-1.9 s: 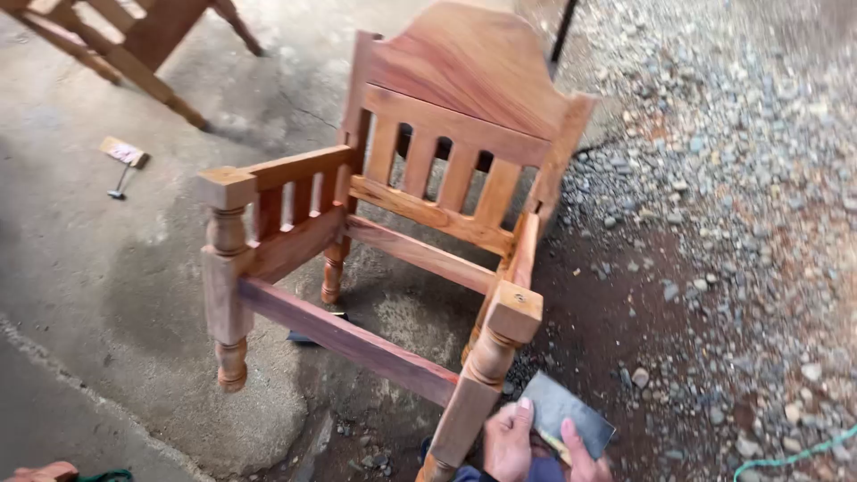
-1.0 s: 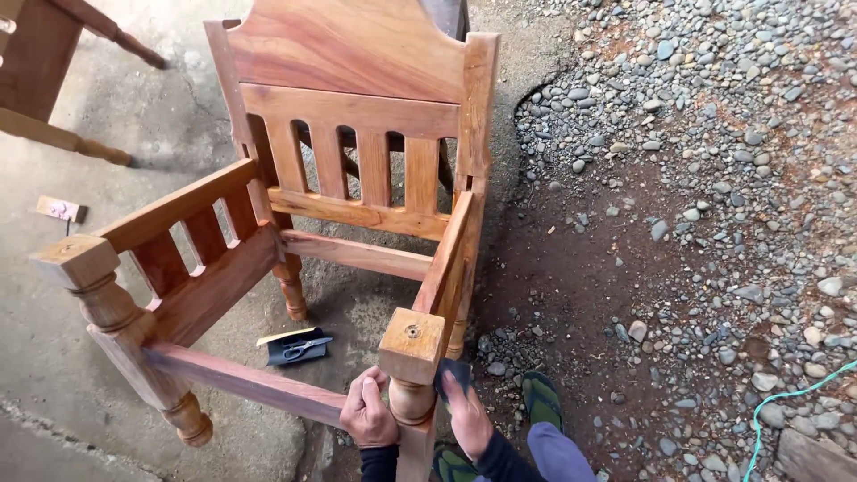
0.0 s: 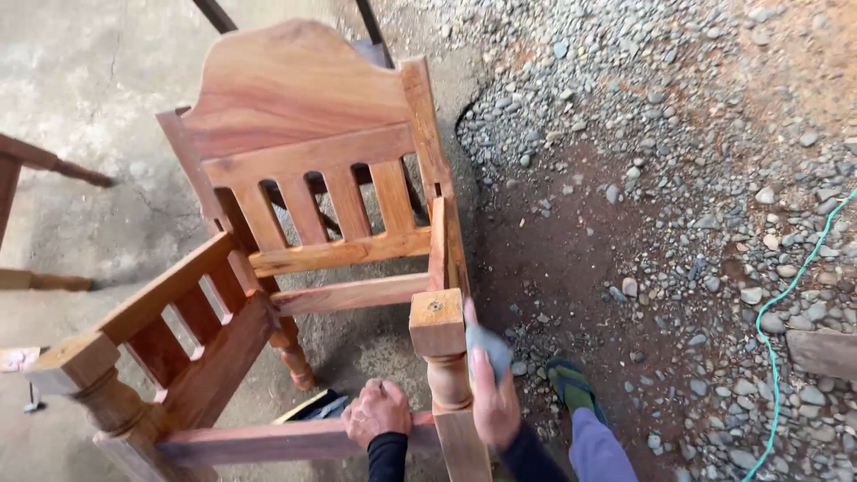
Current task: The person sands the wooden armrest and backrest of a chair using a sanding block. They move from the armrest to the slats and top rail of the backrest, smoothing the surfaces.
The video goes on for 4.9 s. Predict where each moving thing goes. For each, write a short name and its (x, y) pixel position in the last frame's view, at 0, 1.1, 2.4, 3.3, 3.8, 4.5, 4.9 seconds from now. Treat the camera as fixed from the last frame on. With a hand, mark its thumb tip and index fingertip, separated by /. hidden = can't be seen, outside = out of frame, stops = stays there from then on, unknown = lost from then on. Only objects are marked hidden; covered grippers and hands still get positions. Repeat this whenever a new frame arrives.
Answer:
folded gray sandpaper: (489, 351) (484, 371) (487, 320) (486, 349) (479, 340) (490, 378) (495, 384)
right hand: (480, 344)/(468, 308) (480, 346)/(469, 309) (481, 331)/(466, 307) (486, 356)/(468, 343) (478, 354)/(463, 338) (488, 380)/(473, 376) (499, 386)/(489, 380)

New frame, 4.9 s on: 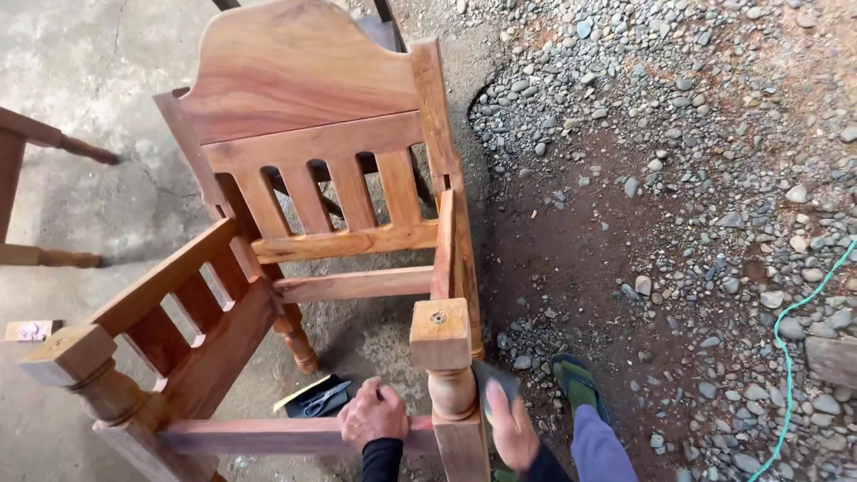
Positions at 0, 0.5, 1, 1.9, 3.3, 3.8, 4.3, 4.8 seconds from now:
folded gray sandpaper: (494, 383) (493, 363) (495, 353) (509, 391) (484, 436) (375, 419) (422, 391) (429, 364)
left hand: (381, 385)/(378, 377) (384, 383)/(380, 378) (386, 382)/(384, 380) (384, 384)/(382, 376) (380, 444)/(398, 431) (376, 429)/(367, 399) (421, 396)/(429, 385) (432, 366)/(446, 357)
right hand: (498, 386)/(488, 378) (490, 372)/(477, 366) (491, 363)/(470, 354) (509, 401)/(502, 403) (511, 458)/(494, 443) (438, 373)/(474, 343) (443, 374)/(452, 350) (458, 358)/(480, 319)

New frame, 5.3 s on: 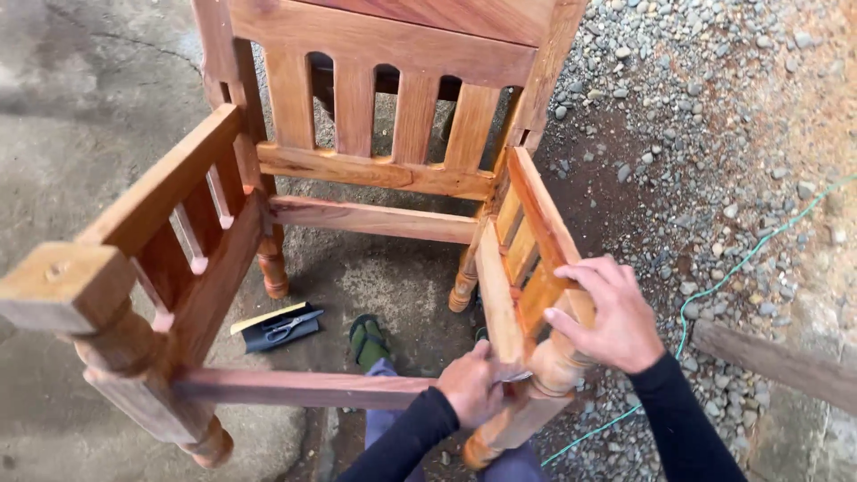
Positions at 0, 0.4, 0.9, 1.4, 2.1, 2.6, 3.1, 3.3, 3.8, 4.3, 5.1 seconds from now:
folded gray sandpaper: (510, 376) (537, 339) (538, 318) (536, 325) (532, 334) (538, 328) (548, 327) (547, 328) (544, 332) (528, 339) (481, 356)
left hand: (502, 377)/(530, 355) (529, 349)/(540, 339) (539, 321)/(547, 309) (552, 332)/(557, 356) (533, 324)/(554, 326) (535, 324)/(541, 335) (543, 324)/(557, 335) (555, 335)/(558, 351) (542, 337)/(543, 354) (531, 345)/(540, 333) (493, 373)/(493, 355)
right hand: (552, 315)/(564, 276) (562, 296)/(566, 266) (563, 297)/(568, 268) (561, 294)/(574, 250) (560, 297)/(578, 253) (559, 298)/(578, 253) (559, 301)/(576, 256) (564, 295)/(580, 250) (565, 297)/(578, 253) (563, 295)/(577, 253) (575, 296)/(594, 259)

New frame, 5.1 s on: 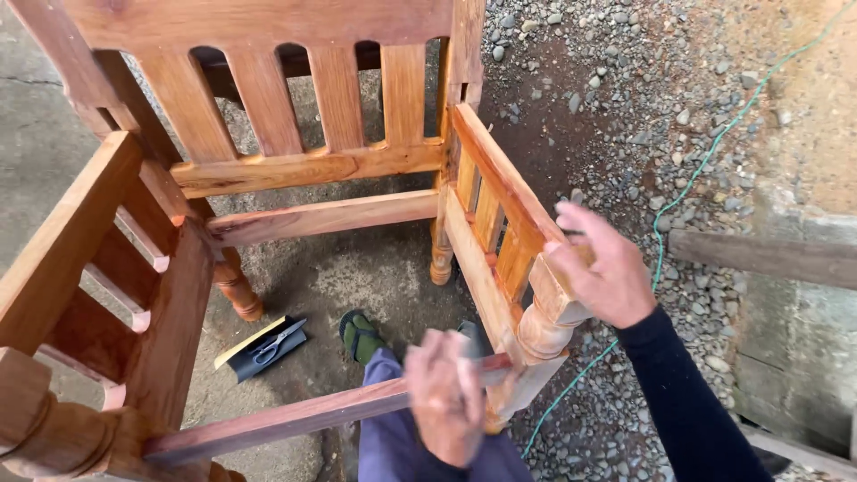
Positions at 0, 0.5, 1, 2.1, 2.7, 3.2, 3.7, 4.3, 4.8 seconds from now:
folded gray sandpaper: (469, 345) (481, 330) (498, 316) (515, 338) (503, 340) (534, 323) (527, 309) (529, 312) (571, 403)
left hand: (485, 361)/(481, 340) (518, 343)/(520, 323) (514, 334)/(518, 320) (526, 357)/(518, 331) (530, 339)/(529, 319) (539, 331)/(540, 308) (525, 325)/(524, 300) (530, 309)/(540, 301) (556, 394)/(569, 368)
right hand: (550, 260)/(562, 214) (582, 308)/(566, 274) (586, 315)/(565, 273) (599, 313)/(570, 265) (598, 322)/(555, 276) (561, 343)/(568, 303) (576, 329)/(566, 291) (577, 337)/(565, 295) (596, 380)/(579, 333)

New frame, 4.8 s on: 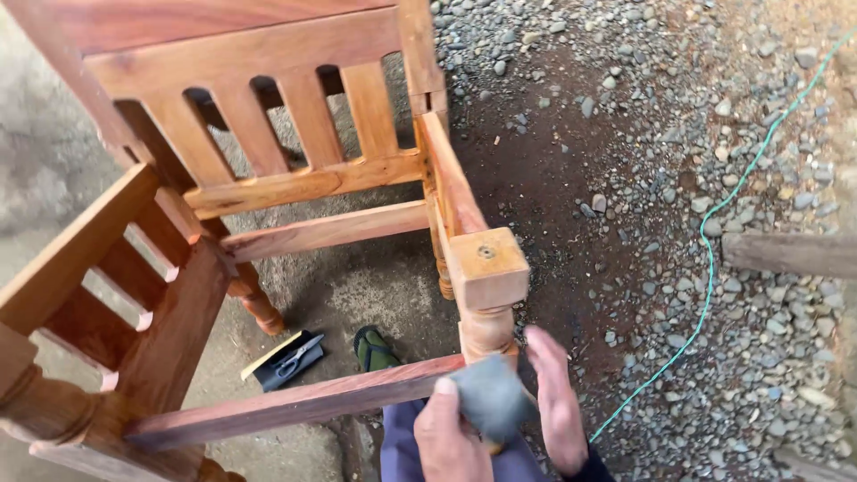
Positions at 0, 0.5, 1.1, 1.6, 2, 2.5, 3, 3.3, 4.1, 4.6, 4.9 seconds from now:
folded gray sandpaper: (490, 399) (576, 347) (532, 298) (554, 354) (520, 330) (525, 338) (524, 307) (519, 337) (517, 338) (511, 315) (510, 303)
left hand: (471, 387)/(495, 363) (497, 345)/(497, 333) (504, 221)/(507, 212) (498, 225)/(504, 210) (496, 229)/(502, 212) (494, 223)/(502, 209) (498, 223)/(504, 212) (497, 231)/(503, 217) (496, 229)/(503, 215) (504, 230)/(513, 215) (505, 227)/(515, 212)
right hand: (535, 379)/(531, 332) (581, 359)/(562, 339) (532, 283)/(493, 277) (554, 344)/(531, 333) (524, 334)/(504, 312) (523, 332)/(509, 307) (514, 333)/(511, 310) (509, 347)/(514, 322) (507, 350)/(519, 325) (517, 326)/(502, 312) (520, 313)/(501, 292)

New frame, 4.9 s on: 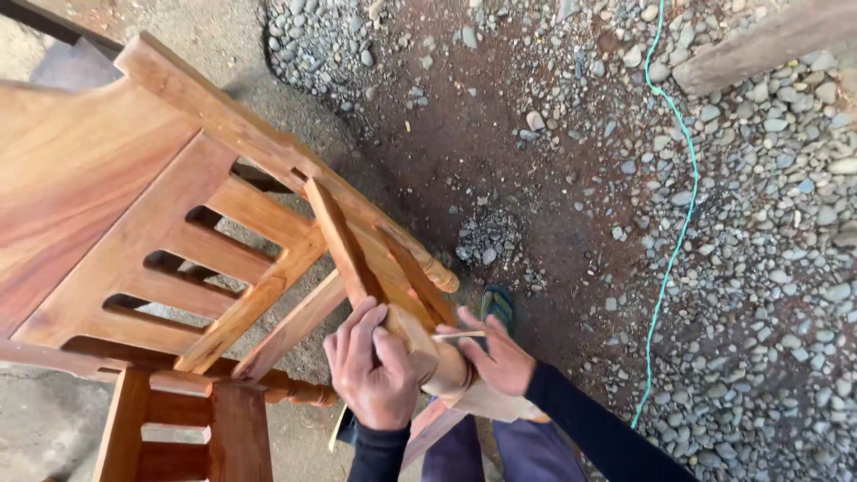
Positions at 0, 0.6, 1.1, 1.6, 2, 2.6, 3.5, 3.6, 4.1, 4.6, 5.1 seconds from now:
folded gray sandpaper: (459, 336) (470, 348) (481, 397) (483, 364) (464, 459) (396, 406) (400, 376) (396, 358) (399, 395) (404, 398) (390, 371)
left hand: (377, 331)/(380, 308) (373, 332)/(375, 307) (360, 344)/(367, 319) outside/(344, 418) (393, 481)/(406, 437) (396, 415)/(381, 380) (390, 378)/(417, 366) (392, 376)/(420, 371) (393, 394)/(416, 389) (399, 404)/(416, 388) (396, 388)/(401, 369)
right hand: (470, 344)/(449, 327) (471, 368)/(453, 353) (469, 394)/(461, 361) (475, 380)/(475, 354) (516, 443)/(494, 424) (425, 372)/(446, 333) (380, 367)/(390, 306) (348, 354)/(350, 301) (365, 352)/(347, 331) (369, 345)/(356, 328) (378, 341)/(363, 327)

